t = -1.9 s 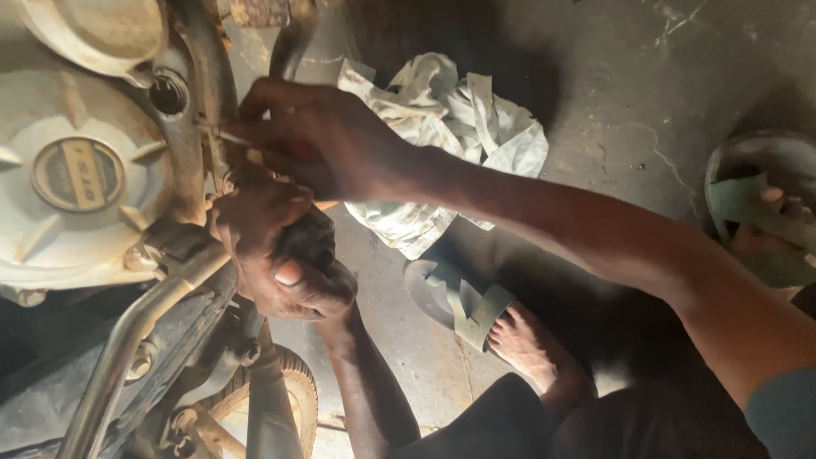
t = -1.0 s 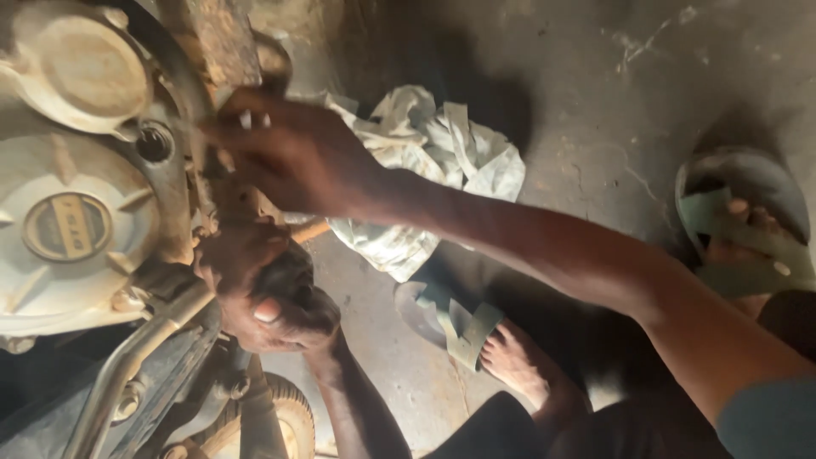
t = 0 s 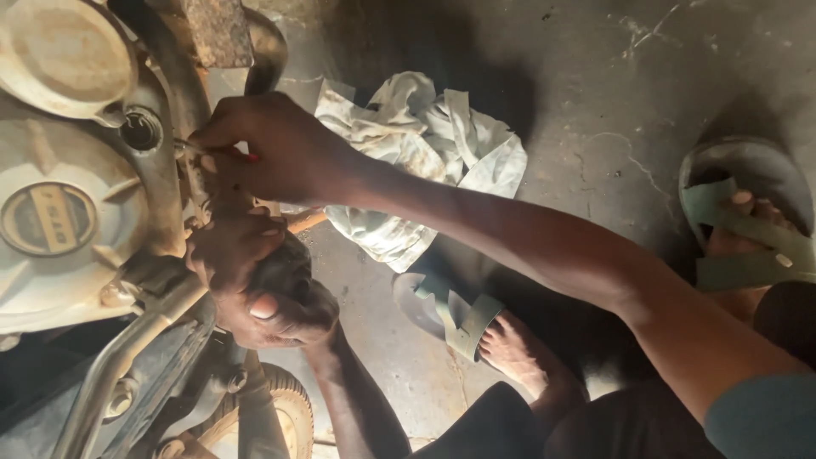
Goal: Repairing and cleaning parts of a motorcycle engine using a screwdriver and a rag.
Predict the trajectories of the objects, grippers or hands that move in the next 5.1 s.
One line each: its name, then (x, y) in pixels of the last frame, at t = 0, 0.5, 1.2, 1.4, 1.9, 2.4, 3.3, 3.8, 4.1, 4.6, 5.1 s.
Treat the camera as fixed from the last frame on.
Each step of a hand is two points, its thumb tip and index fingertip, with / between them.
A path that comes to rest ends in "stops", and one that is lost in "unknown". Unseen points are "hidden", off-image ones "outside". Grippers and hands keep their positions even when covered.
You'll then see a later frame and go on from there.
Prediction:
red-handled screwdriver: (247, 157) (244, 173) (252, 189) (252, 189) (256, 178) (232, 166) (225, 167) (239, 174) (246, 176) (255, 173) (260, 173)
left hand: (262, 302)/(269, 236) (264, 299)/(269, 227) (272, 286)/(275, 228) (272, 289)/(277, 232) (261, 306)/(269, 236) (260, 304)/(272, 235) (241, 316)/(261, 239) (244, 316)/(261, 239) (247, 317)/(264, 241) (251, 313)/(265, 246) (256, 312)/(267, 247)
right hand: (209, 163)/(187, 146) (226, 176)/(203, 156) (225, 164)/(210, 150) (228, 168)/(214, 153) (236, 179)/(202, 154) (226, 193)/(240, 186) (223, 186)/(229, 185) (228, 173)/(198, 161) (232, 172)/(200, 173) (239, 168)/(194, 157) (240, 169)/(199, 158)

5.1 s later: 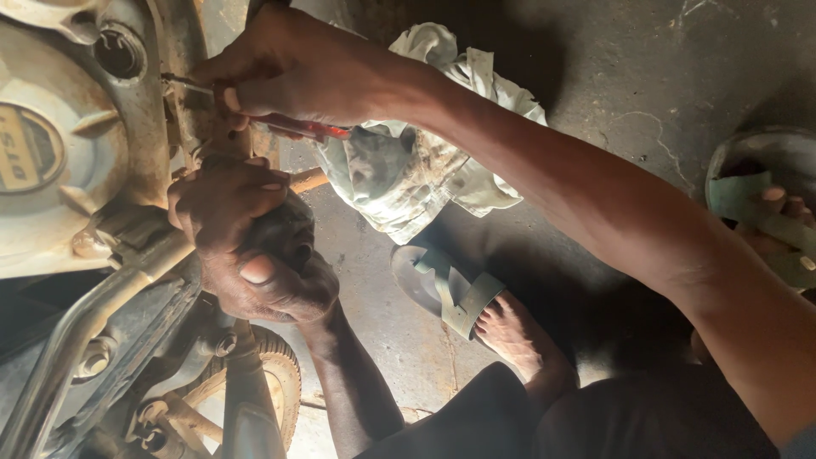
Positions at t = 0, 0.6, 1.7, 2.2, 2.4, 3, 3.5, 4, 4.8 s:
red-handled screwdriver: (259, 112) (260, 103) (217, 102) (245, 115) (233, 106) (241, 119) (228, 99) (229, 120) (229, 119)
right hand: (236, 103)/(187, 86) (237, 83)/(193, 64) (234, 116)/(238, 123) (229, 127)/(213, 128) (220, 109)/(184, 87) (227, 109)/(190, 87) (214, 105)/(175, 83) (221, 127)/(237, 131) (206, 121)/(182, 102)

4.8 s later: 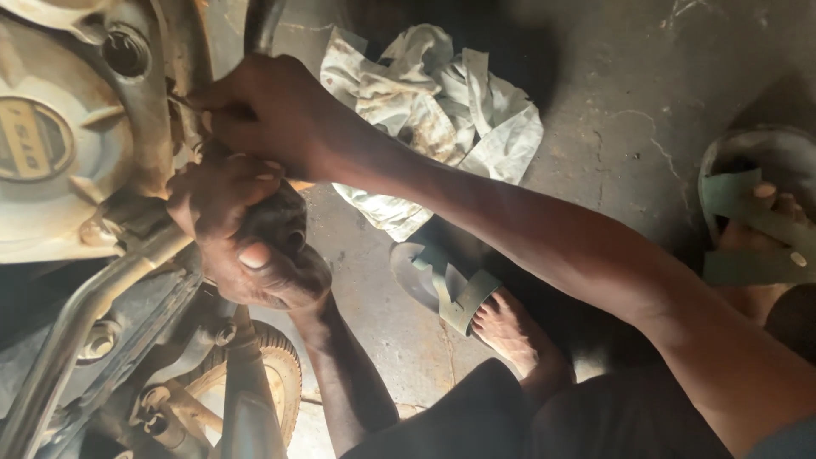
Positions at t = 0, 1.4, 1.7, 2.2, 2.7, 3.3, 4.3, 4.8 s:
red-handled screwdriver: (236, 119) (240, 127) (245, 126) (244, 127) (249, 127) (254, 126) (237, 128) (239, 126)
left hand: (248, 257)/(264, 179) (242, 269)/(244, 182) (252, 268)/(252, 183) (248, 263)/(254, 178) (250, 263)/(250, 179) (252, 257)/(254, 175) (239, 264)/(248, 183) (248, 268)/(254, 182)
right hand: (214, 121)/(191, 103) (215, 127)/(186, 101) (219, 128)/(183, 101) (222, 127)/(189, 102) (228, 127)/(193, 97) (227, 124)/(198, 93) (218, 122)/(184, 84) (221, 127)/(181, 109)

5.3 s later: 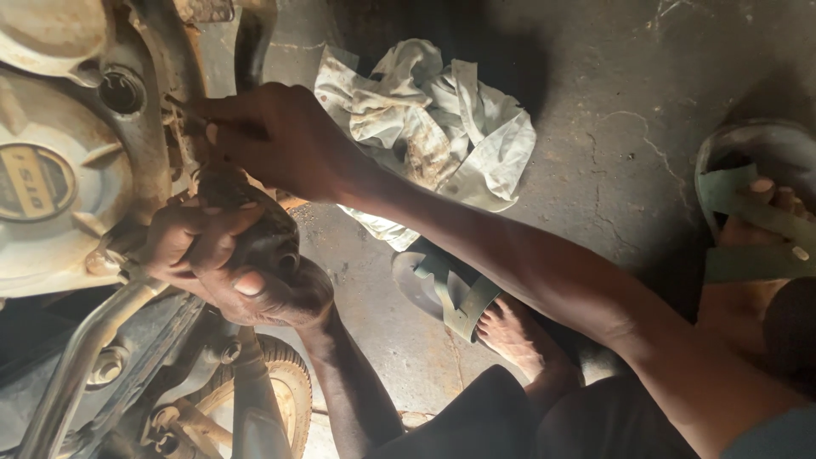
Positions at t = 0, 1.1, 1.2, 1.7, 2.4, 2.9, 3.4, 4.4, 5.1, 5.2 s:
red-handled screwdriver: (236, 134) (201, 73) (200, 70) (197, 73) (200, 74) (193, 71) (196, 76) (175, 92) (193, 102) (193, 101)
left hand: (242, 288)/(246, 203) (248, 276)/(246, 211) (250, 273)/(250, 209) (244, 276)/(247, 214) (251, 278)/(250, 216) (242, 280)/(245, 215) (240, 272)/(243, 212) (219, 276)/(228, 210) (228, 262)/(243, 203) (230, 259)/(245, 201)
right hand: (224, 139)/(193, 101) (206, 114)/(192, 35) (205, 104)/(194, 34) (197, 95)/(170, 49) (210, 88)/(181, 57) (198, 97)/(174, 61) (210, 114)/(186, 34) (191, 137)/(155, 63) (204, 139)/(177, 72) (203, 141)/(179, 70)

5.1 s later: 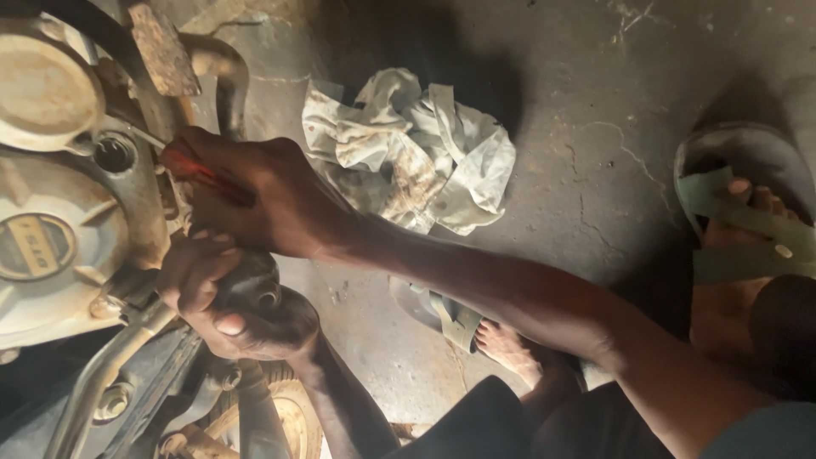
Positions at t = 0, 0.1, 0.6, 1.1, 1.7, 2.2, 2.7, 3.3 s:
red-handled screwdriver: (185, 163) (185, 162) (180, 152) (183, 158) (202, 160) (190, 160) (170, 120) hidden
left hand: (222, 314)/(235, 255) (223, 312)/(236, 253) (223, 316)/(236, 252) (220, 321)/(235, 256) (223, 320)/(236, 253) (219, 336)/(225, 268) unknown
right hand: (197, 194)/(169, 139) (197, 196)/(170, 137) (194, 185)/(163, 129) (192, 186)/(166, 136) (202, 194)/(184, 156) (193, 177)/(181, 157) (175, 160)/(164, 96) (194, 208)/(184, 187)

